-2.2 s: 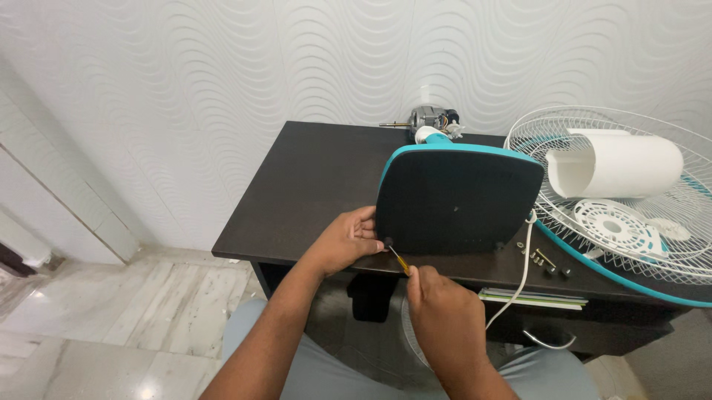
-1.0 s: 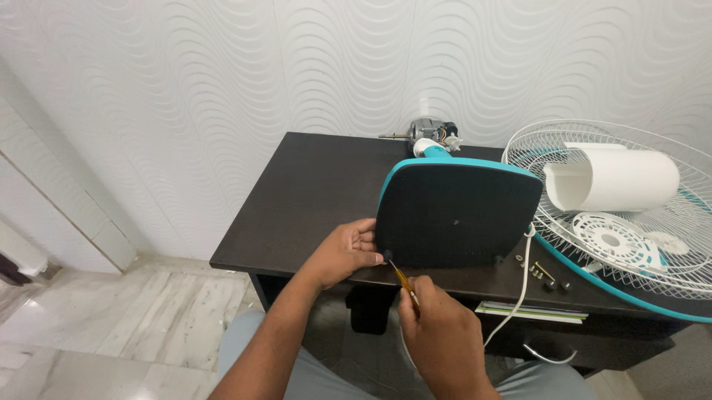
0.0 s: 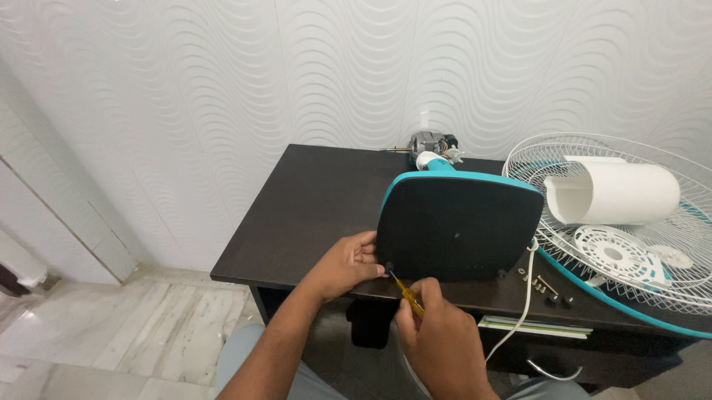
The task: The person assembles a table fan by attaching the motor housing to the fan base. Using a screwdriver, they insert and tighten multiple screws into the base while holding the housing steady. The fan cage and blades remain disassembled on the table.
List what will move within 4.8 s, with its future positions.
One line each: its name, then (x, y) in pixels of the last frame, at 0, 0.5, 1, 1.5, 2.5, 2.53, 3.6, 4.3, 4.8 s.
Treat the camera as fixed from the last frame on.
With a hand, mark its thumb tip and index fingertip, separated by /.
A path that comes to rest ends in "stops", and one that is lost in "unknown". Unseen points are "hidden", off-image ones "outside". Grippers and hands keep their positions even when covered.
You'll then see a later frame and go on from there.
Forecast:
black and teal fan base with motor: (459, 227) (456, 228) (458, 228) (460, 228) (447, 223) (447, 224) (405, 213) stops
yellow-handled screwdriver: (408, 294) (401, 290) (401, 288) (396, 286) (435, 296) (445, 294) (550, 301) (552, 294) (559, 293)
left hand: (383, 269)/(397, 240) (387, 265)/(397, 241) (388, 263)/(395, 238) (390, 264)/(397, 241) (379, 249)/(384, 234) (378, 248)/(382, 233) (350, 230)/(342, 210) (358, 229)/(344, 207) (361, 230)/(343, 206)
right hand: (404, 305)/(414, 296) (399, 301)/(408, 304) (407, 305)/(416, 308) (404, 314)/(408, 289) (432, 302)/(438, 292) (439, 300)/(448, 291) (548, 304)/(552, 288) (553, 300)/(555, 286) (558, 302)/(562, 284)

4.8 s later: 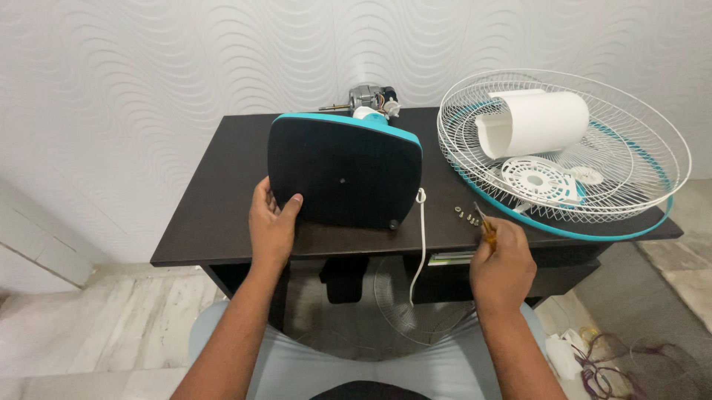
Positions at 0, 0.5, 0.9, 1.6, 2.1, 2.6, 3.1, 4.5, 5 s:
black and teal fan base with motor: (345, 172) (343, 176) (345, 173) (336, 177) (333, 182) stops
yellow-handled screwdriver: (487, 228) (495, 238) (483, 210) (458, 191) (450, 171) (436, 169) (437, 168) (439, 174) (419, 188)
black rubber foot with screw: hidden (467, 225) (443, 202) (422, 176) (415, 157) (405, 155) (404, 154) (398, 154) (398, 155)
left hand: (299, 196)/(279, 174) (299, 200)/(263, 176) (400, 162)/(396, 118) (404, 168)/(394, 128) (405, 170)/(389, 132) (402, 171)/(387, 129) (401, 171)/(388, 129) (392, 166)/(389, 138) (393, 165)/(391, 137)
right hand: (487, 237)/(489, 220) (474, 225)/(466, 223) (455, 200)/(441, 197) (430, 186)/(427, 181) (419, 168)/(421, 161) (409, 165)/(415, 157) (408, 166)/(414, 157) (403, 169)/(430, 143) (420, 203)/(430, 180)

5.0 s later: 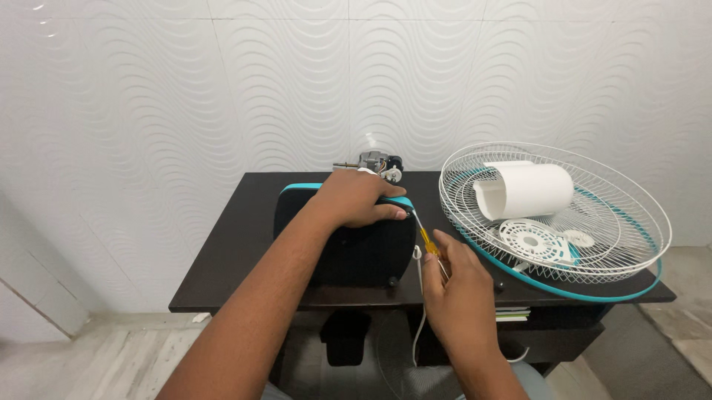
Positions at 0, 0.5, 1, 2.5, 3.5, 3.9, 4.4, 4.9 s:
right hand: (430, 255)/(438, 234) (426, 252)/(431, 236) (424, 248)/(429, 234) (422, 250)/(440, 239) (433, 240)/(447, 251) (423, 248)/(444, 239) (415, 245)/(440, 235) (421, 241)/(437, 243)

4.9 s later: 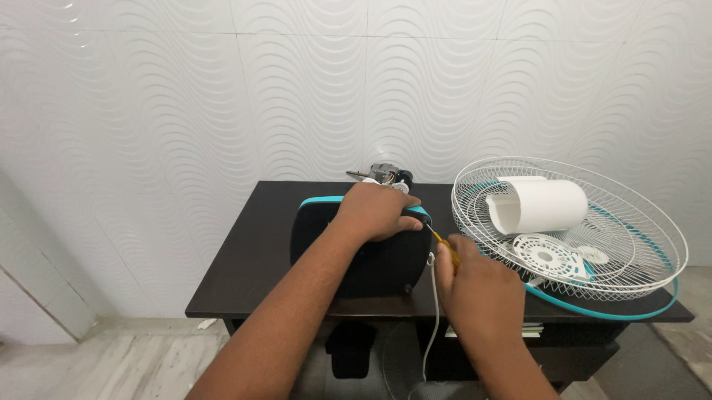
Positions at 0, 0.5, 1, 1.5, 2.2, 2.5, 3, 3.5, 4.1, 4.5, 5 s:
right hand: (440, 251)/(455, 253) (440, 247)/(457, 249) (440, 253)/(455, 244) (437, 253)/(446, 240) (438, 254)/(444, 240) (438, 251)/(444, 239) (435, 251)/(447, 239) (434, 252)/(446, 238) (438, 251)/(455, 236) (436, 241)/(458, 262) (433, 252)/(449, 249)

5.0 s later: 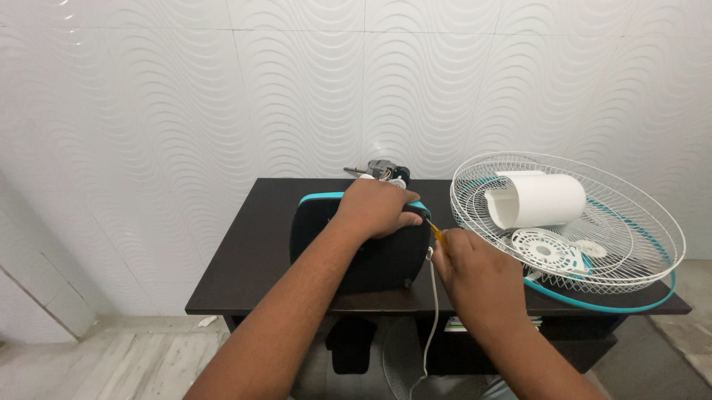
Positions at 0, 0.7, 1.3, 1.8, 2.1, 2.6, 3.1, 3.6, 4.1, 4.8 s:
yellow-handled screwdriver: (438, 234) (442, 231) (438, 230) (439, 232) (435, 227) (439, 228) (433, 222) (436, 219) (427, 218) (438, 220)
left hand: (419, 224)/(413, 198) (420, 223)/(414, 197) (419, 224)/(413, 199) (419, 223)/(414, 197) (419, 221)/(413, 198) (419, 223)/(412, 198) (416, 228)/(411, 197) (408, 237)/(410, 195) stops
right hand: (434, 247)/(449, 245) (438, 243)/(447, 237) (438, 244)/(446, 237) (437, 243)/(451, 243) (450, 258)/(444, 226) (439, 235)/(439, 235) (448, 251)/(443, 224) (441, 221)/(440, 230) (438, 248)/(437, 233) (435, 223)/(436, 225)

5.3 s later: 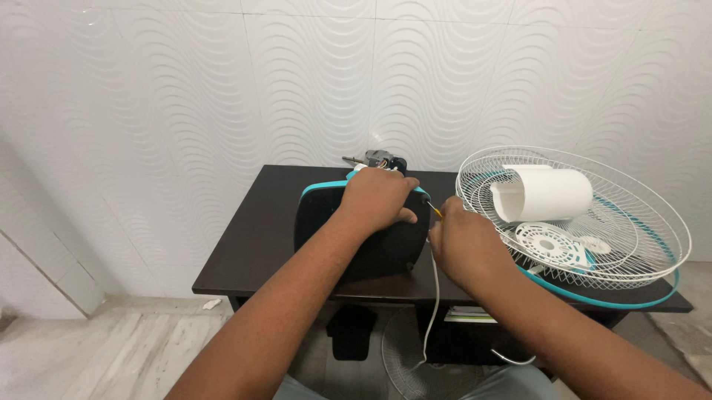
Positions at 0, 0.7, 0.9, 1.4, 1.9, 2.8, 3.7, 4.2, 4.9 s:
yellow-handled screwdriver: (437, 212) (436, 205) (434, 204) (438, 206) (439, 208) (435, 207) (436, 205) (450, 221) (449, 257)
left hand: (411, 223)/(410, 182) (410, 220)/(411, 181) (409, 220)/(409, 182) (410, 219)/(409, 181) (410, 220)/(411, 180) (409, 218)/(410, 179) (409, 219)/(409, 178) (409, 218)/(409, 179) (338, 172)/(324, 154)
right hand: (440, 226)/(453, 222) (434, 210)/(444, 220) (436, 205)/(438, 215) (445, 203)/(433, 215) (444, 209)/(442, 226) (432, 208)/(436, 218) (441, 204)/(431, 215) (462, 225)/(447, 227) (441, 261)/(446, 260)

